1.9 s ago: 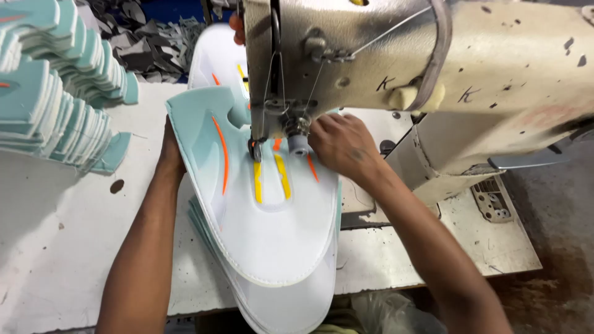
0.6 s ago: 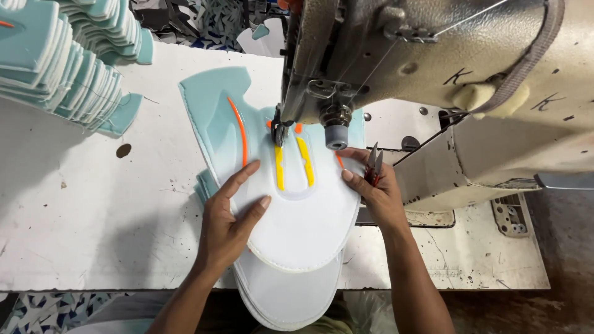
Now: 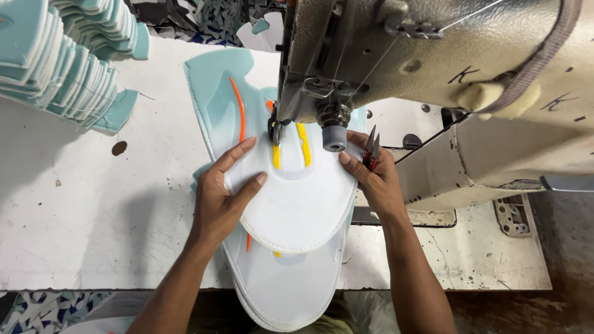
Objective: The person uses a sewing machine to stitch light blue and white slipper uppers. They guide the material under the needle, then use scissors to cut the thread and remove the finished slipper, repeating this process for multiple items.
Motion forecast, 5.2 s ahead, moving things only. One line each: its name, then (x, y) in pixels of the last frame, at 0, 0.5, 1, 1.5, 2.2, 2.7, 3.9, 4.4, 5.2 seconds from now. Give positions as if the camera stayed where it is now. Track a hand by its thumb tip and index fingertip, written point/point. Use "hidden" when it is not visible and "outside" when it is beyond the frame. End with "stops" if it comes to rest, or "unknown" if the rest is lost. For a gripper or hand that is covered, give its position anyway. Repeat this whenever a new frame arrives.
red-handled thread snips: (371, 151) (369, 139) (341, 198) (300, 231) (379, 149) (371, 189) (349, 243) (393, 300) (376, 197)
light blue and white slipper upper: (286, 158) (289, 134) (291, 144) (301, 150) (295, 161) (275, 168) (254, 89) stops
light blue and white slipper upper: (286, 276) (286, 276) (286, 276) (286, 276) (286, 276) (286, 276) (277, 266) outside (272, 211)
left hand: (265, 177)/(253, 140) (269, 150)/(257, 112) (259, 121)/(231, 54) (278, 181)/(252, 149) (248, 145)/(247, 100) (230, 178)/(219, 138) (248, 258)/(203, 224) outside (237, 178)/(228, 151)
right hand: (340, 156)/(339, 139) (342, 142)/(341, 125) (317, 190)/(318, 168) (301, 239)/(289, 224) (356, 162)/(367, 157) (345, 187)/(345, 177) (321, 251)/(346, 223) (354, 310)/(357, 282) (336, 192)/(338, 178)

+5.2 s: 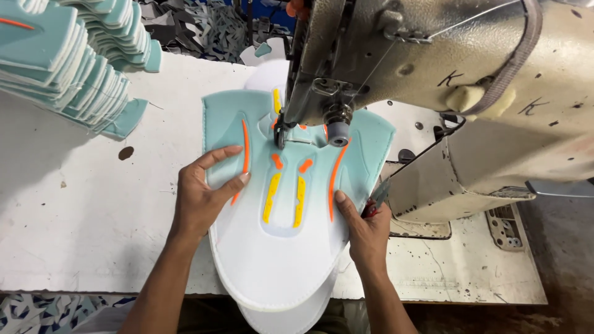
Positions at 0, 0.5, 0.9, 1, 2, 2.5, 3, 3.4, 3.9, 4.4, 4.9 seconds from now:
red-handled thread snips: (376, 200) (373, 174) (369, 162) (368, 157) hidden hidden (376, 163) (372, 146) (372, 139) (334, 202) (352, 166)
light blue and white slipper upper: (269, 82) (269, 82) (269, 82) (269, 82) (268, 24) (263, 47) hidden hidden hidden hidden hidden
light blue and white slipper upper: (286, 199) (286, 174) (291, 167) (294, 162) (294, 162) (294, 162) (295, 167) (296, 151) (298, 135) (305, 152) (310, 149)
left hand: (250, 177)/(243, 152) (250, 153)/(243, 131) (207, 127)/(185, 113) (194, 125)/(182, 122) (212, 45)/(242, 40) (202, 48)/(166, 38) (272, 189)/(263, 154) (273, 168)/(265, 134) (275, 145)/(267, 113) (212, 122)/(185, 104) (293, 175)/(278, 148)
right hand: (340, 194)/(342, 183) (338, 168)/(335, 170) (345, 155)/(347, 159) (353, 158)/(357, 155) (333, 118)/(330, 110) (368, 119)/(380, 103) (347, 167)/(348, 153) (345, 150)/(343, 136) (350, 141)/(346, 129) (318, 201)/(323, 174) (357, 222)/(348, 208)

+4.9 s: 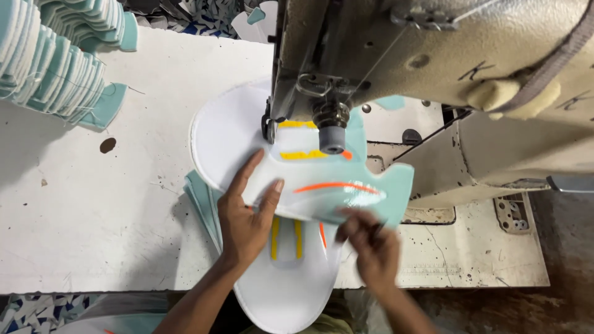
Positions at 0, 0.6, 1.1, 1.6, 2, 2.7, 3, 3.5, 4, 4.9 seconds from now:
red-handled thread snips: (348, 168) (372, 120) (381, 186) (377, 177) (379, 151) (356, 256) (363, 253) (377, 248) (376, 216) (376, 170)
light blue and white slipper upper: (297, 153) (291, 168) (278, 175) (276, 154) (275, 142) (258, 98) stops
light blue and white slipper upper: (286, 255) (286, 255) (286, 255) (286, 255) (286, 255) (285, 251) (285, 292) (276, 253) (282, 210) (285, 176)
left hand: (279, 183)/(260, 153) (252, 163)/(255, 130) (233, 193)/(216, 151) (227, 159)/(213, 117) (229, 144)/(213, 107) (246, 252)/(205, 214) (238, 294)/(208, 249) (233, 225)/(216, 189) (241, 184)/(226, 152) (196, 145)/(184, 123)
right hand: (353, 231)/(344, 215) (349, 126)/(357, 117) (351, 185)/(353, 178) (348, 173)/(350, 162) (350, 147)/(352, 140) (331, 250)/(349, 236) (342, 330)/(349, 298) (342, 244)/(348, 223) (344, 212)/(342, 207) (349, 167)/(348, 159)

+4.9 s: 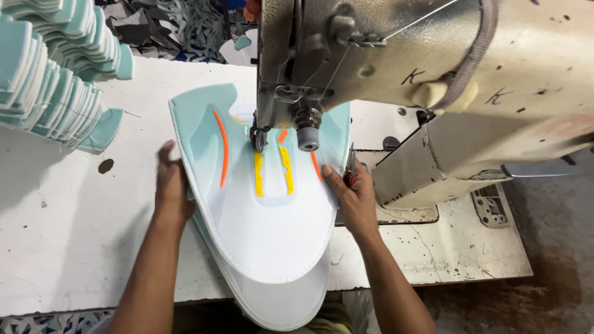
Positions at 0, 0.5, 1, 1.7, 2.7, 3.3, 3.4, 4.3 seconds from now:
red-handled thread snips: (350, 169) hidden hidden (345, 168) (339, 142) hidden hidden (357, 142)
light blue and white slipper upper: (244, 116) (225, 22) (208, 8) hidden hidden hidden hidden hidden
light blue and white slipper upper: (269, 181) (264, 169) (264, 169) (266, 176) (265, 141) (278, 153) (280, 158) (279, 169)
left hand: (186, 159)/(174, 140) (177, 84)/(196, 80) (207, 63)/(187, 20) (246, 206)/(235, 177) (244, 152)/(233, 123) (243, 197)/(203, 167) (263, 197)/(237, 164) (235, 154)/(244, 125)
right hand: (325, 168)/(325, 162) (313, 110)/(319, 108) (294, 105)/(293, 88) (315, 175)/(315, 153) (315, 146)/(318, 129) (281, 206)/(293, 176) (272, 215)/(282, 183) (334, 151)/(340, 147)

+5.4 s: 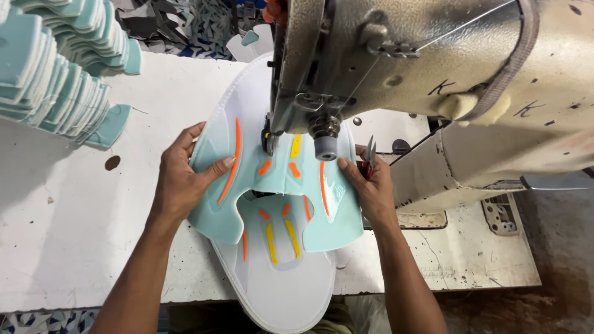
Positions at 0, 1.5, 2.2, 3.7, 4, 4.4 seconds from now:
red-handled thread snips: (369, 160) (416, 305) (363, 222) (340, 146) hidden hidden
light blue and white slipper upper: (278, 153) (267, 154) (267, 154) (242, 64) (235, 31) (234, 17)
light blue and white slipper upper: (281, 250) (294, 332) (275, 219) (275, 175) stops
left hand: (234, 160)/(213, 126) (221, 317)/(213, 296) (234, 207)/(226, 178) (197, 106)/(213, 100) (205, 72)/(210, 54) (222, 70)/(177, 31)
right hand: (340, 161)/(341, 154) (369, 315)/(375, 273) (329, 222)/(347, 192) (338, 161)/(343, 136) (323, 117)/(321, 118) (308, 110)/(309, 99)

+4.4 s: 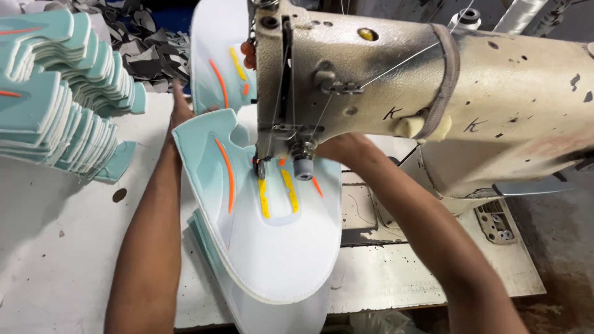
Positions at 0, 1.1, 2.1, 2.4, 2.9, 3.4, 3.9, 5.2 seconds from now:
red-handled thread snips: hidden (343, 185) (321, 221) (299, 237) (331, 202) (361, 169) (360, 217) (344, 261)
light blue and white slipper upper: (272, 199) (271, 191) (281, 179) (290, 182) (289, 185) (286, 198) (275, 202) (271, 165)
light blue and white slipper upper: (283, 317) (283, 317) (283, 317) (283, 317) (283, 317) (283, 317) (283, 317) (281, 273)
left hand: (218, 109)/(176, 80) (249, 214)/(237, 184) (249, 167)/(244, 126) (248, 213)/(202, 186) (264, 204)/(246, 173) (248, 181)/(250, 149) (238, 217)/(215, 184) (253, 284)/(212, 260)
right hand: (298, 139)/(297, 129) (316, 193)/(317, 173) (296, 224)/(295, 206) (280, 238)/(284, 210) (344, 166)/(342, 155) (338, 180)/(346, 174) (332, 217)/(336, 210) (323, 269)/(343, 245)

